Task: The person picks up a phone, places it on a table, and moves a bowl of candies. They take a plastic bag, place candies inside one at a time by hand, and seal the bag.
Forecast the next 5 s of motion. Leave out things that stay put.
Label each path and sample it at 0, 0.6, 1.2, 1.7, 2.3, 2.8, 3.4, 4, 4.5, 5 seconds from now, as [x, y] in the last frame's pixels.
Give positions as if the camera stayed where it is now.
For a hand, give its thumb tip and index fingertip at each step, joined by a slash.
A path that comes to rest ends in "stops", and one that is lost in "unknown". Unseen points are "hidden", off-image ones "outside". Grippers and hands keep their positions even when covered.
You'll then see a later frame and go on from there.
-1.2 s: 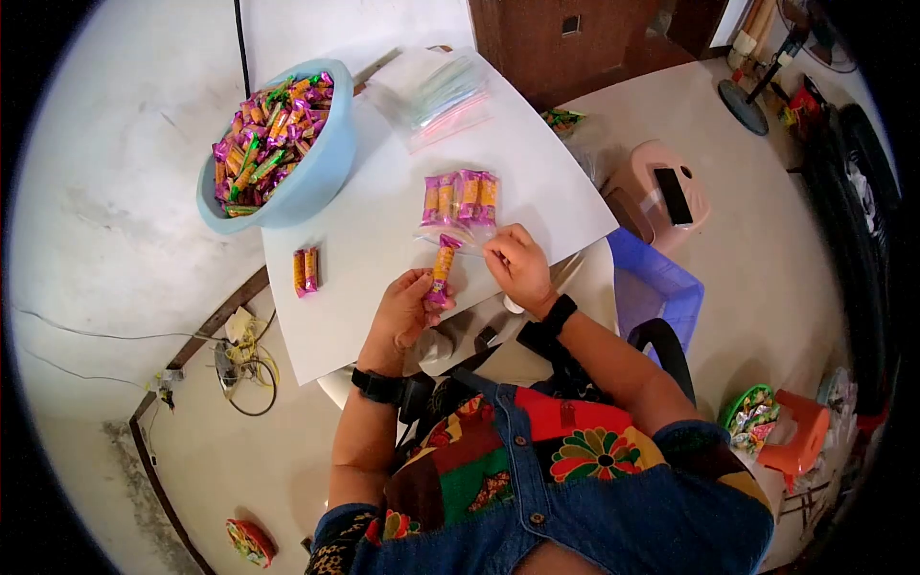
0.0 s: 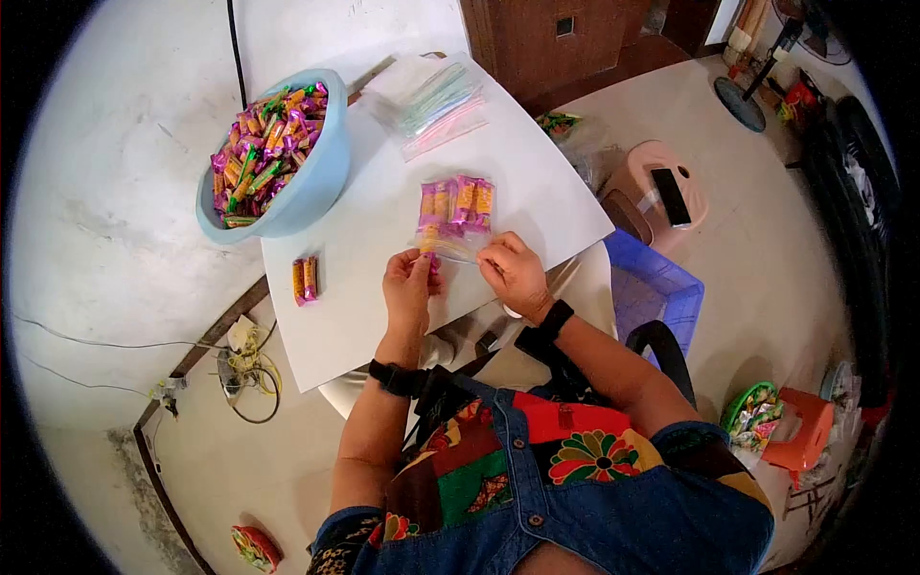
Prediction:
purple and orange wrapped candy: [430, 241] [441, 212] [447, 201] [448, 201] [457, 195] hidden hidden hidden hidden hidden
purple and orange wrapped candy: [310, 277] [310, 277] [310, 277] [310, 277] [310, 277] [310, 277] [332, 278] [423, 259] [431, 244] [427, 234]
left hand: [424, 254]/[422, 251] [432, 234]/[423, 225] [433, 231]/[430, 220] [432, 235]/[433, 216] [440, 218]/[439, 213] [416, 260]/[412, 234] [330, 298]/[321, 299] [415, 282]/[408, 281] [428, 262]/[419, 261] [422, 256]/[414, 256]
right hand: [481, 262]/[484, 260] [481, 264]/[482, 258] [480, 264]/[483, 258] [482, 264]/[484, 258] [480, 265]/[483, 259] [483, 263]/[483, 259] [482, 263]/[484, 259] [483, 263]/[482, 257] [476, 258]/[477, 244] [454, 245]/[451, 239]

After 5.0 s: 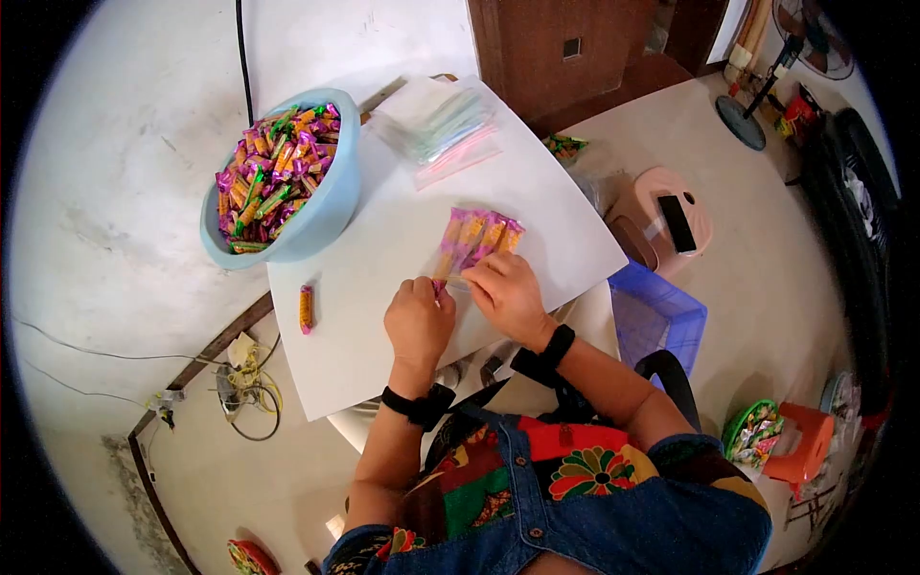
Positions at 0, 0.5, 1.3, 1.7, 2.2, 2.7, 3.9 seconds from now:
clear zip plastic bag: [479, 247] [484, 245] [490, 253] [490, 261] [489, 262] [488, 269] [456, 373]
purple and orange wrapped candy: [443, 269] [457, 239] [463, 240] [462, 250] [461, 251] hidden hidden
left hand: [437, 291]/[430, 291] [448, 269]/[440, 251] [451, 270]/[444, 275] [463, 302]/[459, 289] [462, 320]/[471, 306] [447, 294]/[447, 290] [390, 368]/[391, 368]
right hand: [473, 282]/[470, 277] [470, 289]/[467, 281] [505, 298]/[501, 286] [529, 304]/[525, 290] [532, 323]/[519, 306] [542, 284]/[535, 276] [523, 335]/[523, 333]

